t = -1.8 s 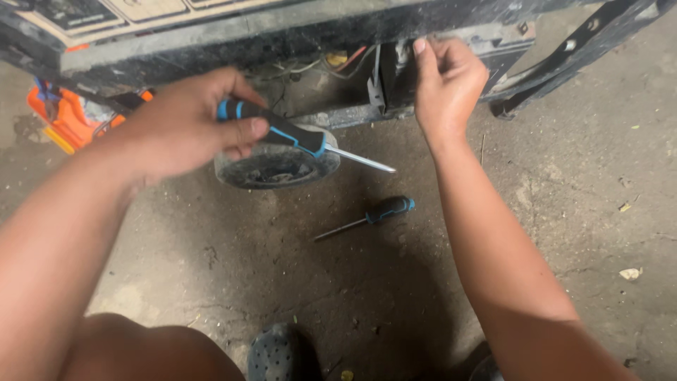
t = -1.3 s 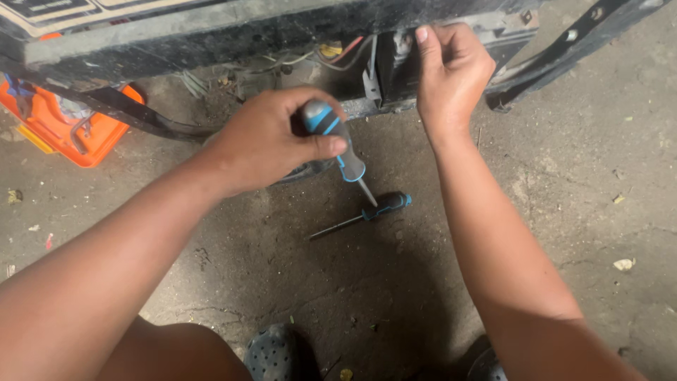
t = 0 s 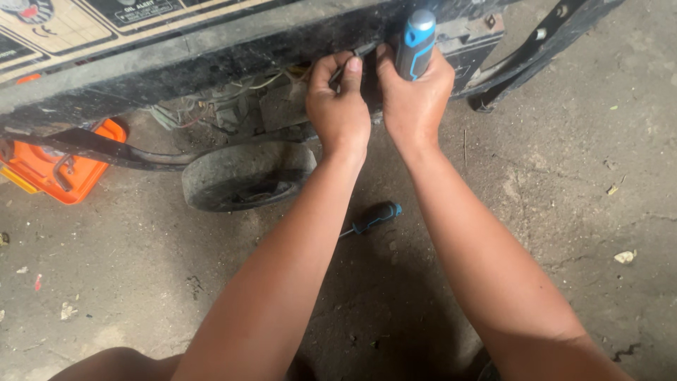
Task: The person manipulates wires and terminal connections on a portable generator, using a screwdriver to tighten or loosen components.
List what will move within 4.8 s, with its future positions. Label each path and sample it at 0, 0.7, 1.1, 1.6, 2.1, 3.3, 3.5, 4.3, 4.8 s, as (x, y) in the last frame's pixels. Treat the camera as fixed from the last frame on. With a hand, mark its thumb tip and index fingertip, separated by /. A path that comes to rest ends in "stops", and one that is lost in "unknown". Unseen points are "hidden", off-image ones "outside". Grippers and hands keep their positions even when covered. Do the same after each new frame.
blue and black screwdriver: (414, 55) (415, 64) (414, 73) (412, 88) (414, 89) (416, 101) (408, 154) (496, 33) (523, 64)
left hand: (354, 60)/(353, 59) (358, 58)/(350, 61) (365, 50)/(362, 45) (359, 52)/(363, 56) (358, 57)/(361, 60) (336, 73)/(307, 63) (324, 67)/(308, 57) (449, 78)/(446, 23) (487, 34)/(487, 6)
right hand: (383, 48)/(390, 53) (381, 56)/(388, 51) (385, 61)/(392, 53) (379, 80)/(384, 54) (380, 89)/(384, 51) (391, 102)/(405, 100) (400, 163)/(413, 147) (478, 12)/(488, 12) (505, 11)/(504, 15)

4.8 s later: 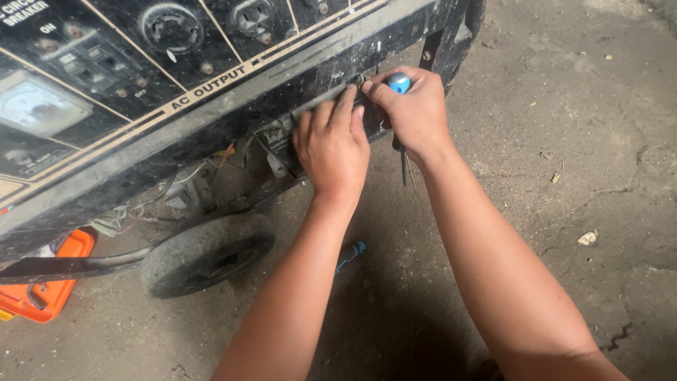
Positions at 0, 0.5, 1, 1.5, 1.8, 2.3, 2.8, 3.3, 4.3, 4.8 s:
blue and black screwdriver: (400, 122) (404, 120) (404, 113) (394, 98) (404, 116) (403, 119) (401, 121) (433, 106) (480, 58) (481, 50)
left hand: (360, 108)/(351, 87) (361, 93)/(361, 89) (358, 94)/(358, 90) (357, 95)/(357, 96) (358, 95)/(355, 88) (358, 98)/(357, 94) (360, 98)/(356, 94) (357, 99)/(358, 91) (356, 103)/(355, 93) (359, 107)/(357, 93)
right hand: (368, 86)/(370, 89) (365, 83)/(372, 94) (367, 82)/(372, 88) (362, 90)/(373, 94) (364, 83)/(371, 93) (363, 87)/(370, 93) (361, 88)/(367, 98) (416, 35)/(420, 58) outside outside

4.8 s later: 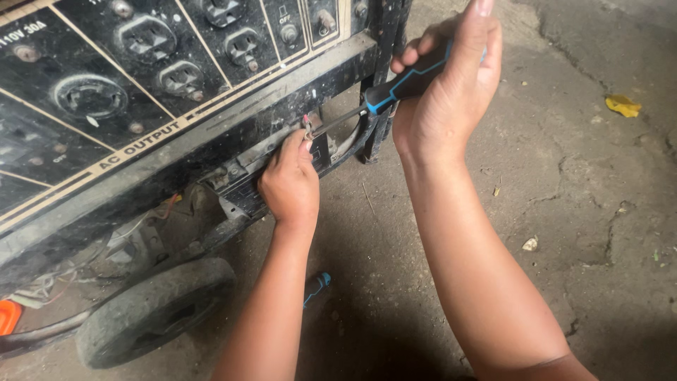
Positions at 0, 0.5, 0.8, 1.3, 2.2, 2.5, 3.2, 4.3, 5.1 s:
blue and black screwdriver: (398, 89) (395, 82) (392, 87) (393, 79) (376, 117) (436, 67) (410, 111) (396, 119) (401, 148)
left hand: (303, 142)/(299, 130) (302, 142)/(301, 133) (299, 144)/(303, 135) (297, 147)/(306, 138) (293, 139)/(297, 130) (314, 143)/(309, 135) (311, 142)/(301, 135) (312, 147)/(307, 144) (308, 144)/(324, 146)
right hand: (486, 8)/(450, 36) outside/(450, 26) outside/(449, 23) (452, 1)/(434, 34) (411, 83)/(405, 91) (471, 43)/(464, 49) (447, 102)/(439, 96) (426, 100)/(425, 103) (433, 143)/(430, 149)

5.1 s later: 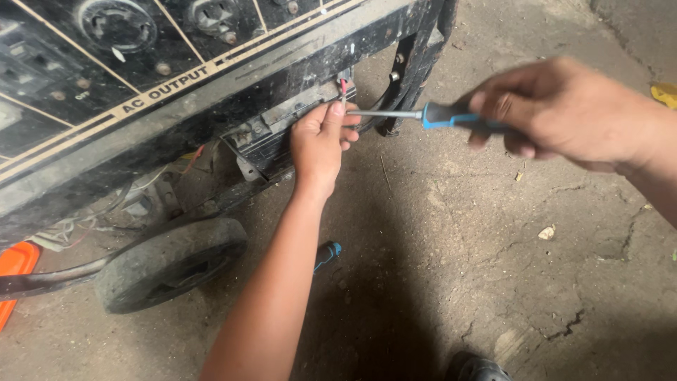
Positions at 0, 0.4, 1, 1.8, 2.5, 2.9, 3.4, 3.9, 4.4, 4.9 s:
blue and black screwdriver: (440, 116) (435, 126) (427, 145) (427, 131) (429, 136) (427, 137) (429, 132) (437, 143) (348, 248) (208, 366)
red battery cable with ring terminal: (344, 88) (344, 87) (338, 92) (336, 92) (339, 96) (339, 95) (337, 95) (336, 108) (328, 120) hidden
left hand: (339, 104)/(354, 108) (337, 104)/(342, 118) (329, 105)/(337, 125) (327, 104)/(332, 124) (328, 110)/(332, 130) (329, 114)/(331, 132) (329, 110)/(332, 128) (331, 126)/(338, 142) (272, 217)/(261, 219) (59, 351)/(55, 348)
right hand: (477, 113)/(470, 121) (452, 131)/(447, 136) (443, 149)/(422, 146) (448, 142)/(442, 139) (434, 136)/(417, 133) (426, 150)/(426, 134) (439, 144)/(423, 121) (439, 159)/(429, 144) (361, 271)/(329, 247) (219, 378)/(205, 365)

